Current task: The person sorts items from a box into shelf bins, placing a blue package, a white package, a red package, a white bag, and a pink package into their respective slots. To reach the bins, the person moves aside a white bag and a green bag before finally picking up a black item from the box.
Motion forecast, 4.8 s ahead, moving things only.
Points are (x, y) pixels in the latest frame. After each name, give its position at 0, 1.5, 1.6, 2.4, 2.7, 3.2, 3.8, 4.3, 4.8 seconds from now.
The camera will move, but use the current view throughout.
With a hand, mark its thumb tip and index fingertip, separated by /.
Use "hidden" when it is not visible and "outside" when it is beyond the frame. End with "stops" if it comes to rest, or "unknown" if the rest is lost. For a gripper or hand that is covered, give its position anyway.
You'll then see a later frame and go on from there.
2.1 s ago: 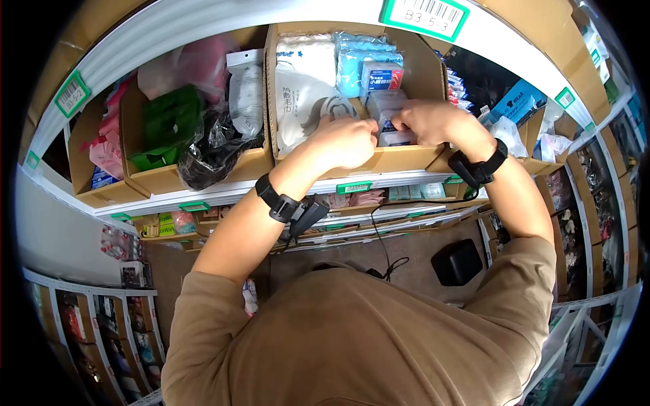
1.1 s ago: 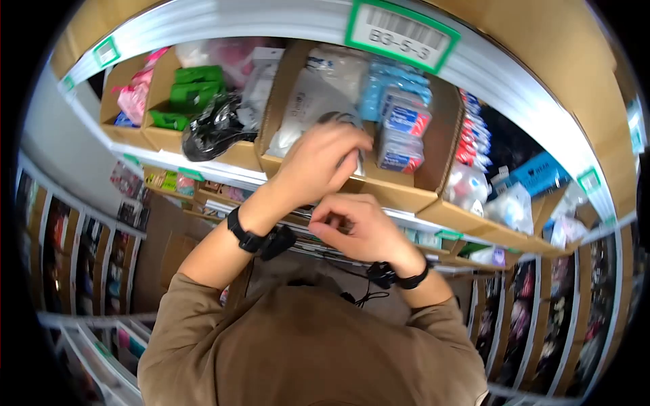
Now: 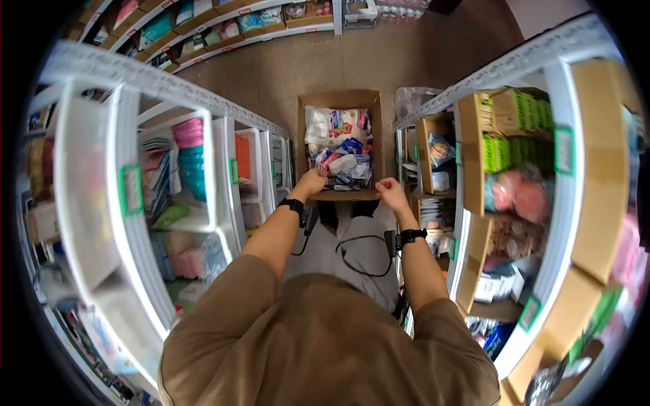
white towel pouch with woman's silhouette: (318, 125) (365, 127) (378, 103) (473, 65) (506, 102) (562, 189) (549, 367) outside outside
left hand: (326, 177)/(322, 174) (378, 161)/(377, 158) (385, 156)/(383, 151) (496, 86)/outside (524, 121)/(518, 28) (583, 234)/(612, 143) unknown
right hand: (374, 182)/(376, 183) (379, 127)/(370, 130) (380, 119)/(378, 113) (490, 164)/(501, 130) (494, 216)/(518, 176) (510, 303)/(549, 262) (482, 401)/(517, 385) outside outside

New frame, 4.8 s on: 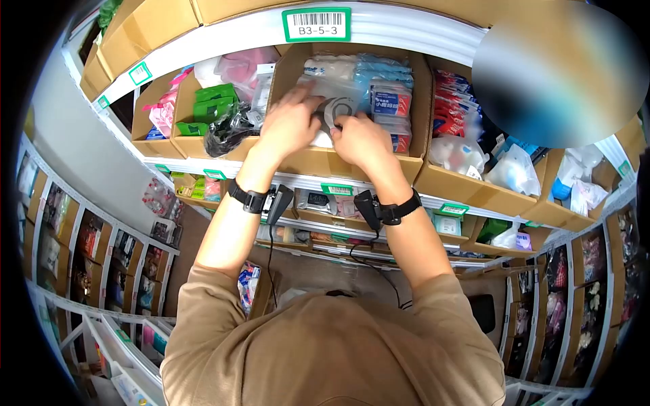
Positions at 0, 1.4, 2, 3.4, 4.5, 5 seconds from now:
red and blue floss pouch: hidden hidden (229, 275) (128, 233) (175, 189) (281, 178)
left hand: (316, 116)/(321, 95) (201, 291)/(203, 292) (226, 311)/(222, 310) (132, 238)/(130, 234) (166, 184)/(172, 179) (270, 173)/(277, 163)
right hand: (336, 126)/(343, 118) (194, 271)/(197, 269) (226, 278)/(226, 271) (133, 231)/(135, 232) (181, 196)/(182, 188) (295, 194)/(294, 176)

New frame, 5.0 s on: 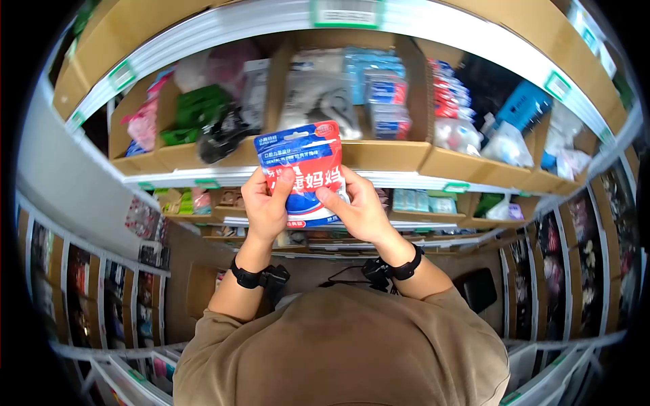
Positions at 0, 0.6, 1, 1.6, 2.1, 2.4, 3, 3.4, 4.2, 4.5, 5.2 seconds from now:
red and blue floss pouch: (301, 175) (487, 101) (444, 103) (437, 101) (442, 105) (445, 106) (439, 114) (440, 106) (437, 107) (440, 108) (441, 115)
translucent white bag of goods: (457, 136) (457, 136) (470, 136) (468, 135) (468, 133) (466, 134) (467, 134) (469, 132) (469, 131) (471, 130) (478, 133)
left hand: (289, 170)/(292, 159) (470, 159)/(466, 133) (485, 164)/(470, 133) (484, 166)/(471, 133) (479, 166)/(468, 133) (479, 167)/(467, 135) (478, 167)/(468, 134) (479, 165)/(470, 131) (478, 167)/(470, 133) (479, 166)/(470, 133) (481, 163)/(464, 130)
right hand: (319, 189)/(313, 171) (503, 119)/(507, 108) (465, 111)/(459, 97) (453, 108)/(455, 96) (457, 106)/(469, 87) (467, 101)/(466, 95) (440, 113)/(434, 100) (458, 111)/(453, 99) (457, 118)/(455, 80) (463, 116)/(465, 72) (472, 119)/(470, 84)

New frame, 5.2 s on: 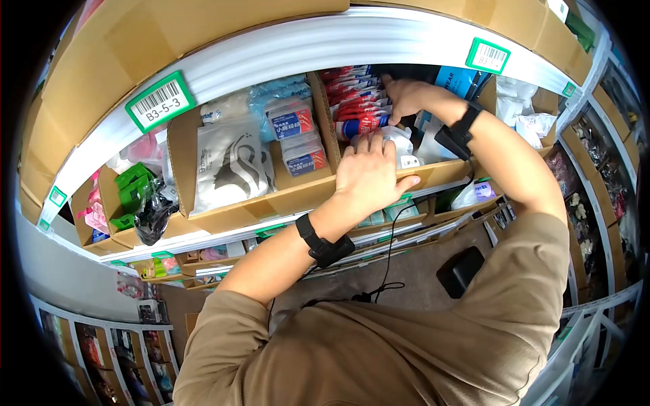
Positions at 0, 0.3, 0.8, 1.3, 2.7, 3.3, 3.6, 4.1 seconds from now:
white tissue pack with orange arc logo: hidden hidden hidden (172, 364) (238, 333) (123, 333) (84, 329) (91, 307)
left hand: (411, 175)/(383, 142) (415, 176)/(394, 142) (245, 307)/(243, 293) (180, 355)/(182, 354) (251, 336)/(248, 339) (151, 332)/(147, 329) (108, 331)/(108, 323) (107, 321)/(96, 310)
right hand: (396, 121)/(389, 80) (399, 120)/(399, 101) (252, 293)/(246, 289) (175, 344)/(177, 344) (238, 316)/(239, 312) (148, 328)/(150, 320) (117, 315)/(115, 305) (114, 293)/(108, 278)

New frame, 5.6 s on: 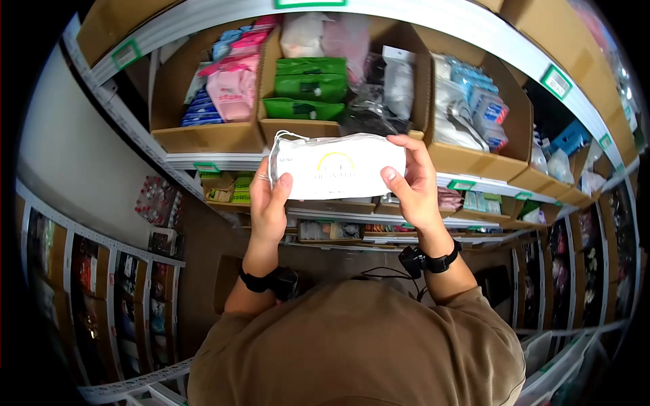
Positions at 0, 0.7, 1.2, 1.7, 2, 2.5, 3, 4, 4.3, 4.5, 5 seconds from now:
white tissue pack with orange arc logo: (337, 167) (536, 209) (552, 194) (574, 199) (588, 206) (595, 180) (561, 145) hidden hidden hidden hidden
left hand: (286, 171)/(290, 152) (526, 215)/(513, 185) (547, 193)/(531, 168) (572, 202)/(560, 172) (583, 207)/(580, 182) (590, 189)/(586, 178) (586, 197)/(585, 194) (551, 224)/(553, 221) (513, 254)/(514, 255) (449, 273)/(453, 270) (305, 294)/(305, 289)
right hand: (381, 167)/(389, 136) (552, 210)/(555, 200) (563, 199)/(568, 193) (581, 204)/(582, 197) (594, 211)/(594, 204) (599, 179)/(600, 169) (567, 145)/(564, 138) (591, 217)/(590, 205) (534, 257)/(532, 250) (488, 267)/(482, 264) (391, 262)/(381, 256)

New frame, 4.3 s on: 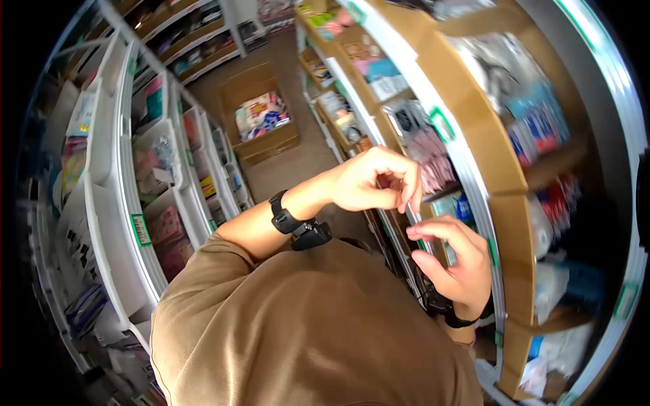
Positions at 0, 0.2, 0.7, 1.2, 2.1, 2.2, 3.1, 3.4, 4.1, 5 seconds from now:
red and blue floss pouches: hidden hidden hidden hidden (254, 127) (257, 135) (239, 98) (223, 51) (207, 3) outside
bunch of blue, red and white floss pouches: hidden hidden hidden hidden (266, 111) (268, 116) (259, 86) (255, 38) outside outside
left hand: (399, 199)/(399, 201) (327, 117)/(331, 116) (258, 57)/(262, 52) (239, 63)/(240, 66) (253, 129)/(244, 134) (255, 136)/(247, 143) (238, 97)/(237, 98) (219, 51)/(220, 50) outside outside
right hand: (415, 251)/(423, 229) (350, 130)/(348, 110) (309, 56)/(309, 47) (255, 47)/(257, 48) (272, 114)/(271, 106) (276, 119)/(271, 108) (265, 83)/(267, 82) (262, 33)/(265, 32) outside outside

